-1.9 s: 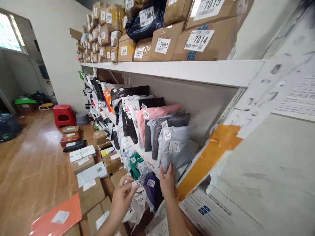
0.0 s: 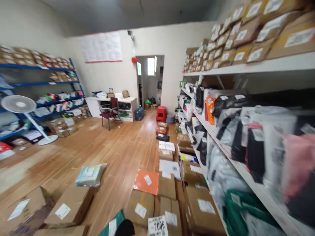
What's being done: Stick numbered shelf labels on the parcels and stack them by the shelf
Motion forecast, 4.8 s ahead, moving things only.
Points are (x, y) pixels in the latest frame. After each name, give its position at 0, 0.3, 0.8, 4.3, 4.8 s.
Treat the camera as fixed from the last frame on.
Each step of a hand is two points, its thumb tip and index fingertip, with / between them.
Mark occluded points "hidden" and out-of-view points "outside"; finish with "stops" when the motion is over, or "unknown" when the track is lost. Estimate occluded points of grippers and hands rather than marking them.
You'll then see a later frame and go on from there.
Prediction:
strip of numbered labels: hidden hidden (137, 135) hidden (145, 197)
number label 7006: hidden hidden hidden (146, 209) (149, 223)

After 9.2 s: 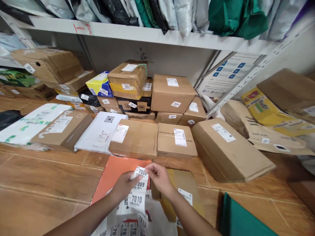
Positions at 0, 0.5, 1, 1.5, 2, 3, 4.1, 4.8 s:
strip of numbered labels: (137, 195) (140, 191) (139, 201) (138, 196) (104, 228) (67, 218) (53, 201) (45, 190)
left hand: (144, 176)/(137, 183) (145, 167)/(144, 169) (141, 191)/(134, 199) (137, 181)/(129, 194) (104, 207)/(107, 205) (76, 196)/(86, 190) (49, 180)/(55, 196) (40, 173)/(49, 178)
right hand: (146, 168)/(146, 171) (159, 146)/(159, 147) (160, 153)/(159, 152) (155, 159)/(153, 157) (105, 204)/(114, 197) (86, 179)/(89, 179) (68, 171)/(70, 175) (57, 163)/(54, 165)

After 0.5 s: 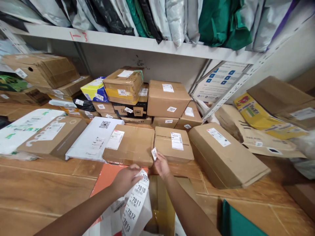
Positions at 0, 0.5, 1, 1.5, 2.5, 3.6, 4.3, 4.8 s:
strip of numbered labels: (135, 202) (134, 214) (133, 209) outside outside (36, 220) (28, 206) (9, 212)
number label 7010: hidden hidden hidden hidden hidden hidden (33, 179) (54, 157)
left hand: (141, 175)/(140, 177) (137, 203)/(128, 211) (131, 192)/(123, 206) (94, 225)/(98, 222) (62, 213)/(75, 204) (33, 195)/(39, 213) (23, 186)/(34, 192) (6, 192)/(31, 194)
right hand: (155, 152)/(155, 153) (156, 160)/(156, 158) (151, 166)/(149, 164) (94, 221)/(106, 212) (76, 191)/(79, 191) (56, 183)/(58, 187) (44, 174)/(41, 176) (54, 159)/(51, 159)

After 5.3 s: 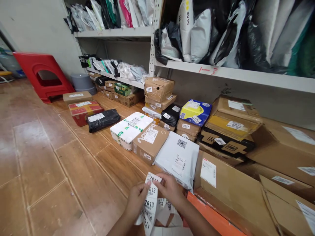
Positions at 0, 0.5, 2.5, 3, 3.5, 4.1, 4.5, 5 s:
strip of numbered labels: (151, 202) (176, 225) hidden hidden outside hidden hidden hidden
number label 7011: (155, 178) (174, 195) (119, 144) (122, 145) hidden hidden hidden hidden
left hand: (152, 183)/(151, 192) (175, 194)/(170, 190) (120, 141)/(119, 144) (123, 141)/(118, 139) outside/(207, 235) unknown
right hand: (151, 180)/(152, 183) (179, 195)/(175, 199) unknown

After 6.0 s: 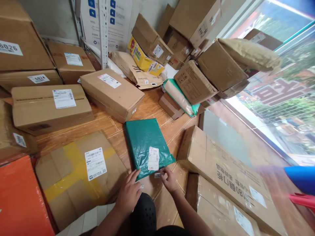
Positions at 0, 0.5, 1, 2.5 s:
strip of numbered labels: (94, 220) (86, 222) outside outside
left hand: (139, 186)/(141, 189) (138, 189)/(142, 188) (142, 189)/(144, 186) (116, 216)/(113, 224)
right hand: (160, 174)/(161, 174) (157, 169)/(159, 169) (159, 169)/(159, 171) (112, 220)/(117, 215)

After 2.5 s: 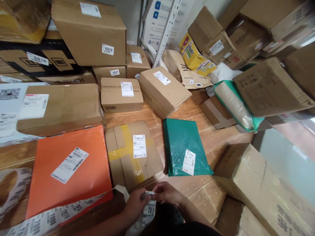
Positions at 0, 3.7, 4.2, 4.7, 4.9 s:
strip of numbered labels: (145, 213) hidden hidden (119, 201) (74, 207)
flat cardboard box with yellow tape cross: (132, 154) hidden (141, 127) (142, 135) (142, 135)
number label 7013: (150, 195) (154, 145) (153, 138) hidden hidden
right hand: (151, 197)/(153, 195) (153, 141)/(162, 135) (151, 152)/(150, 143) (154, 171)/(147, 158) (139, 199)/(130, 176)

